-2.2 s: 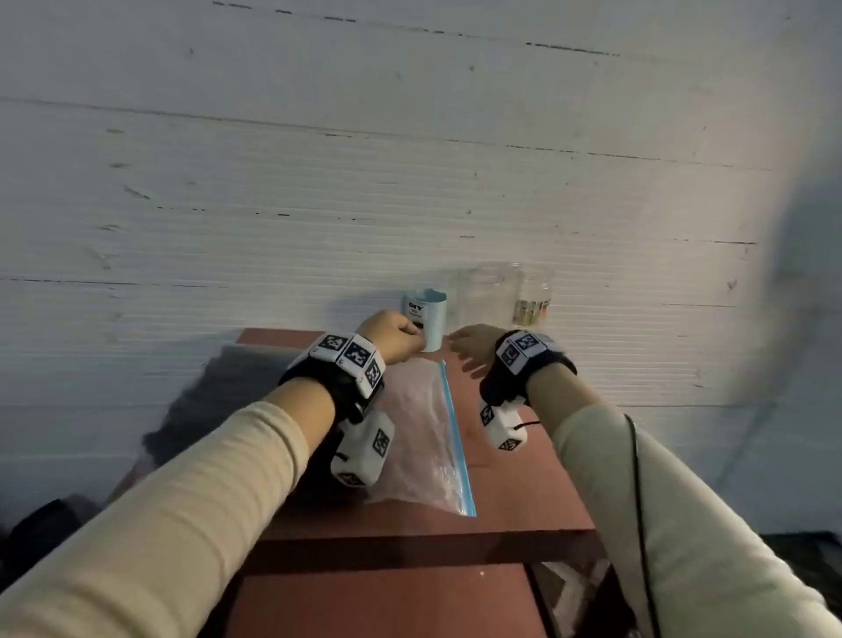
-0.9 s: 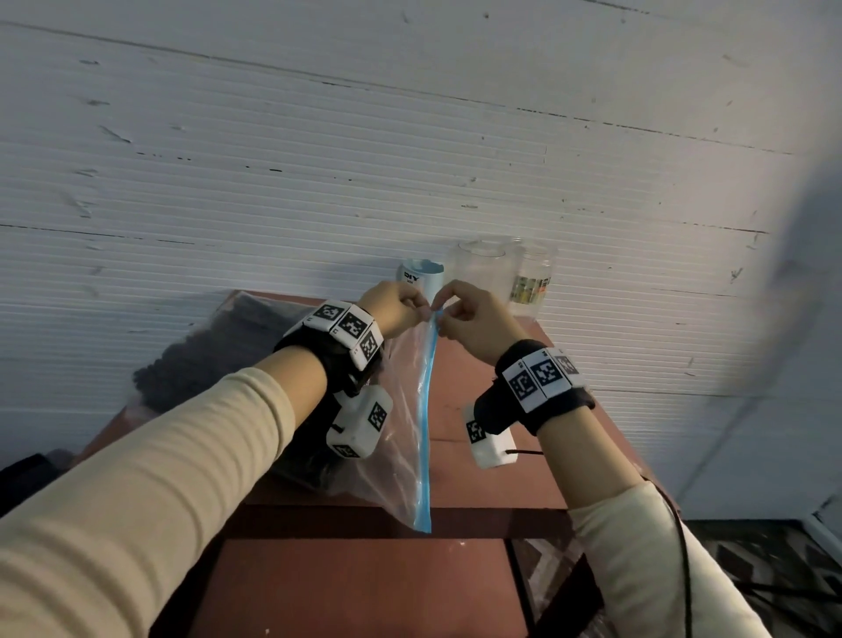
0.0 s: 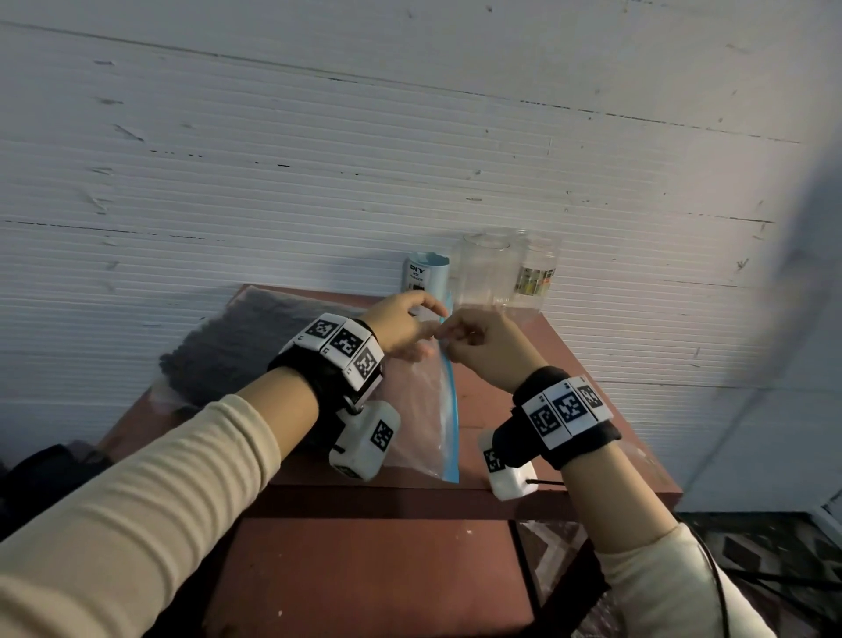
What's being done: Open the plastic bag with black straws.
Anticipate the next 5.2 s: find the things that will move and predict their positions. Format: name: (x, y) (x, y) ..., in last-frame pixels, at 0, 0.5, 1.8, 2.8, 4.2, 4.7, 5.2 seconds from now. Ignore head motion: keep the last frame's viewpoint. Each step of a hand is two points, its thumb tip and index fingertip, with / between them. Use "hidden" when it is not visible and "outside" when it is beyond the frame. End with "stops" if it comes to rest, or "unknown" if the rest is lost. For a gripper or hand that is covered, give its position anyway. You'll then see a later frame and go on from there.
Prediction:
clear zip bag of black straws: (300, 381) (299, 373) (302, 375) (351, 294) (375, 323) (366, 344) (360, 320)
left hand: (450, 331)/(451, 316) (422, 315)/(421, 301) (412, 309)/(432, 312) (338, 226)/(367, 172) (339, 262)/(342, 258) (310, 265)/(332, 263) (285, 260)/(302, 249)
right hand: (447, 344)/(436, 340) (433, 372)/(425, 368) (429, 360)/(429, 360) (402, 263)/(386, 205) (433, 249)/(427, 239) (418, 290)/(410, 293) (412, 283)/(403, 262)

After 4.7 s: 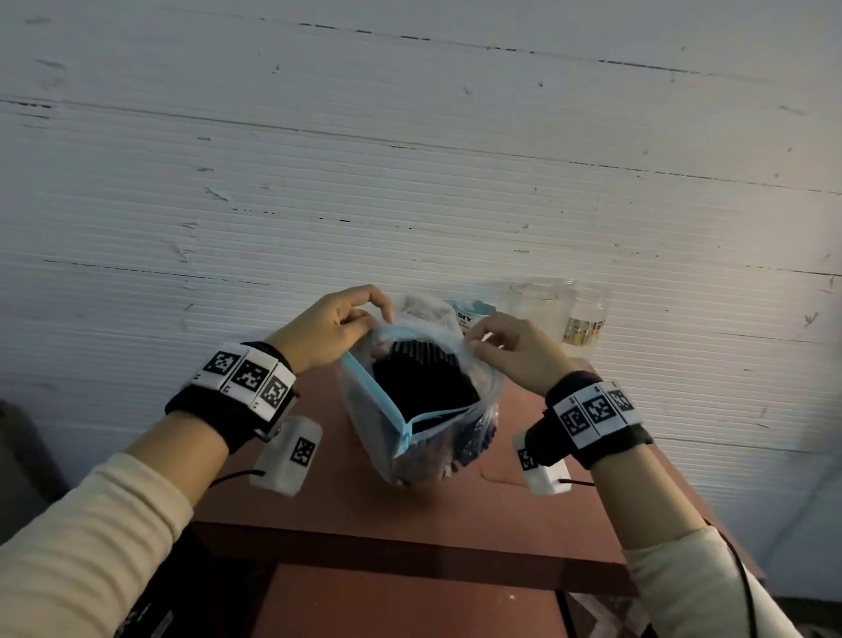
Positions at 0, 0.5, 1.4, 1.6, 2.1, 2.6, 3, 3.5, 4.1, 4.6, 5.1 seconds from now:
clear zip bag of black straws: (422, 395) (419, 373) (409, 350) (410, 327) (417, 330) (418, 340) (418, 346) (435, 348) (429, 350) (431, 353) (431, 358)
left hand: (374, 318)/(395, 317) (351, 312)/(368, 304) (354, 336)/(369, 284) (369, 309)/(377, 260) (405, 301)/(377, 291) (395, 340)/(377, 299) (409, 369)/(362, 323) (425, 391)/(385, 340) (406, 383)/(378, 338) (412, 391)/(383, 338) (407, 394)/(377, 340)
right hand: (473, 343)/(465, 346) (473, 341)/(463, 319) (458, 374)/(447, 366) (464, 334)/(453, 327) (443, 325)/(453, 325) (440, 361)/(449, 357) (465, 330)/(472, 302) (469, 280)/(490, 302) (498, 296)/(496, 300) (479, 305)/(498, 328) (492, 330)/(494, 329)

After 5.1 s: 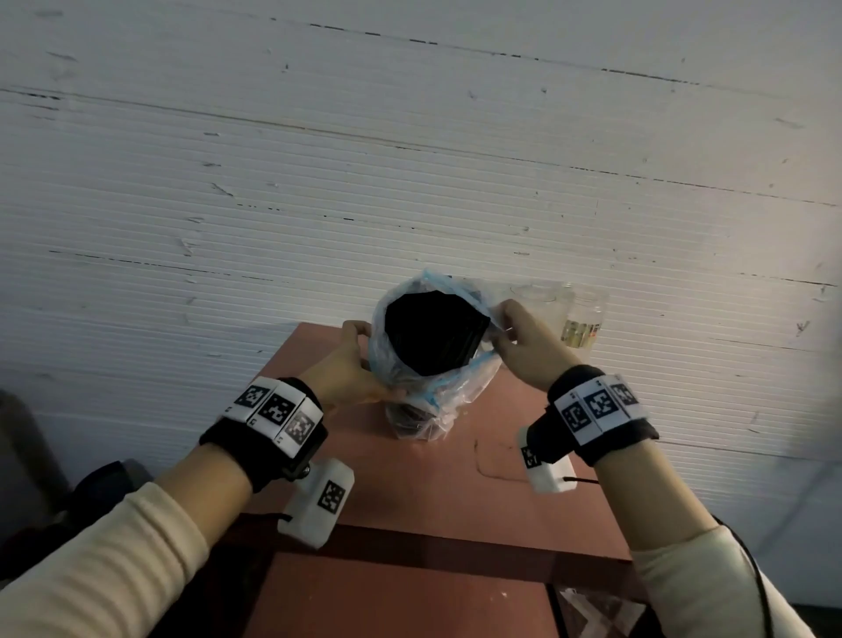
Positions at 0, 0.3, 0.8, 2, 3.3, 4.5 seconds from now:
clear zip bag of black straws: (432, 355) (438, 354) (431, 364) (439, 399) (430, 402) (421, 374)
left hand: (408, 389)/(379, 336) (385, 360)/(383, 330) (371, 307)/(373, 314) (409, 314)/(410, 334) (384, 333)/(398, 327) (370, 335)/(390, 307)
right hand: (492, 329)/(494, 328) (501, 321)/(493, 290) (499, 328)/(481, 305) (466, 328)/(478, 344) (471, 339)/(470, 334) (484, 327)/(472, 323)

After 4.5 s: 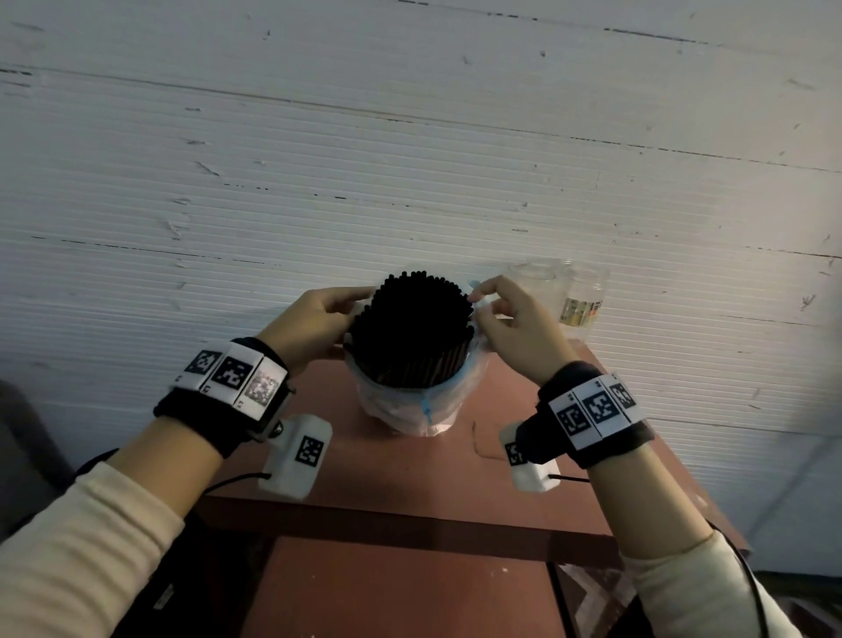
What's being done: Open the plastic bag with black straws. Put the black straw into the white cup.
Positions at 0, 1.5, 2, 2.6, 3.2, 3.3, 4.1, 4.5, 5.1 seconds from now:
clear zip bag of black straws: (416, 355) (409, 355) (409, 356) (414, 346) (419, 350) (420, 350) (361, 352) stops
left hand: (362, 316)/(383, 287) (358, 316)/(375, 303) (351, 352)/(369, 301) (404, 356)/(396, 286) (382, 335)/(389, 292) (384, 324)/(392, 288) (376, 311)/(385, 290) (385, 319)/(394, 300) (384, 321)/(393, 302)
right hand: (480, 306)/(468, 302) (475, 332)/(451, 308) (445, 368)/(456, 285) (423, 279)/(416, 243) (419, 298)/(400, 275) (422, 306)/(400, 270) (461, 295)/(484, 289) (451, 301)/(481, 306) (463, 304)/(492, 292)

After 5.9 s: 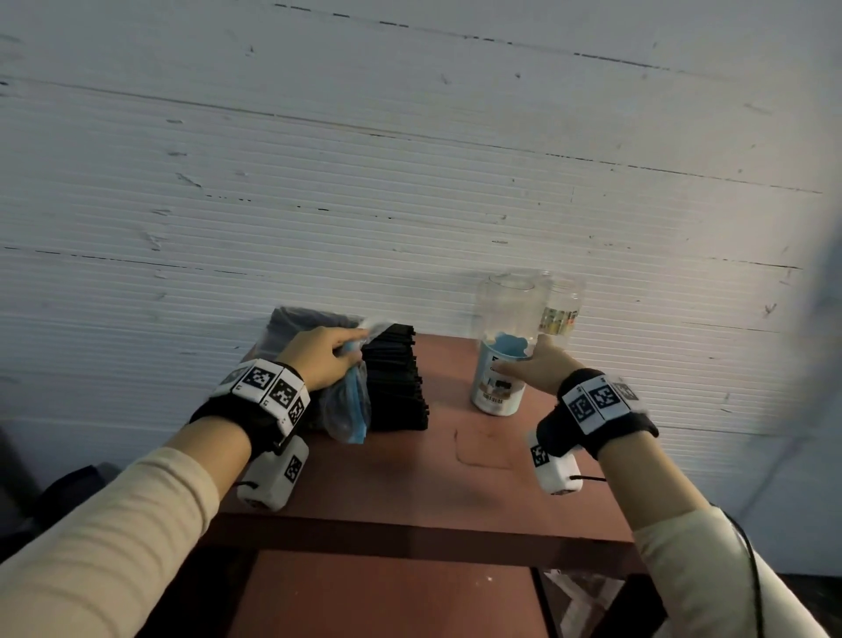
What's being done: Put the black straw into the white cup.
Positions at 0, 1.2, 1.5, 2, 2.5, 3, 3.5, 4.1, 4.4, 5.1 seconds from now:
white cup with printed label: (501, 375) (503, 359) (503, 359) (503, 359) (503, 359) (503, 359) (503, 359) (503, 359) (513, 368) (528, 381)
bunch of black straws: hidden (406, 346) (408, 345) (415, 350) (411, 346) (469, 348) (559, 335) (521, 359) (557, 356) (547, 309)
left hand: (360, 350)/(368, 327) (355, 342)/(362, 316) (347, 343)/(372, 314) (356, 340)/(368, 313) (354, 342)/(369, 315) (470, 376)/(475, 320) (570, 338)/(548, 358) (545, 369)/(526, 404) (571, 394)/(561, 389) (537, 387)/(504, 349)
right hand: (498, 364)/(530, 349) (414, 353)/(411, 342) (413, 353)/(404, 337) (420, 360)/(421, 335) (417, 350)/(408, 336) (493, 344)/(482, 332) (562, 270)/(555, 233) (502, 322)/(541, 253) (513, 339)/(522, 344) (521, 300)/(541, 304)

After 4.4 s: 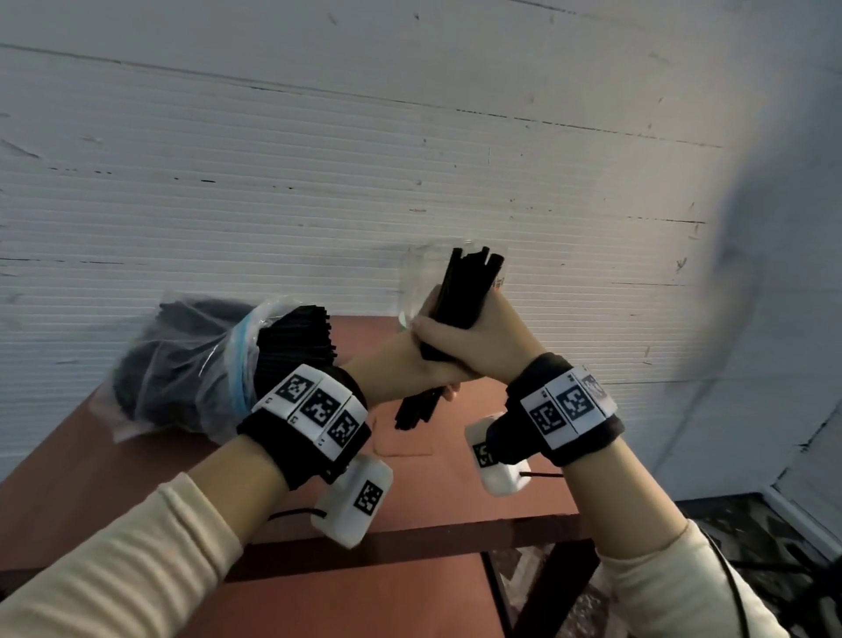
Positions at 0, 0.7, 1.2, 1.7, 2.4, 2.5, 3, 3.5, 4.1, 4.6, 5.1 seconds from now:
clear zip bag of black straws: (217, 368) (217, 368) (217, 368) (217, 368) (208, 383) (207, 383) (201, 382) (192, 385) (200, 386) stops
white cup with printed label: (400, 354) (437, 362) stops
bunch of black straws: (447, 335) (451, 282) (427, 305) (416, 303) stops
bunch of black straws: hidden hidden hidden hidden hidden (294, 345) (306, 347) (320, 343) (416, 294) (421, 356) (409, 343)
left hand: (482, 371)/(471, 367) (457, 365)/(422, 326) (460, 364)/(443, 327) (281, 291)/(299, 280) (256, 341)/(263, 315) (256, 341)/(264, 315) (261, 339)/(266, 316) (262, 331)/(266, 306) (440, 304)/(413, 314) (453, 350)/(440, 368) (448, 344)/(431, 381)
right hand: (416, 318)/(424, 323) (435, 272)/(454, 276) (425, 286)/(461, 277) (326, 317)/(328, 309) (304, 348)/(305, 335) (310, 352)/(304, 338) (323, 345)/(321, 338) (353, 334)/(342, 330) (455, 251)/(457, 221) (414, 304)/(406, 288) (391, 303)/(426, 234)

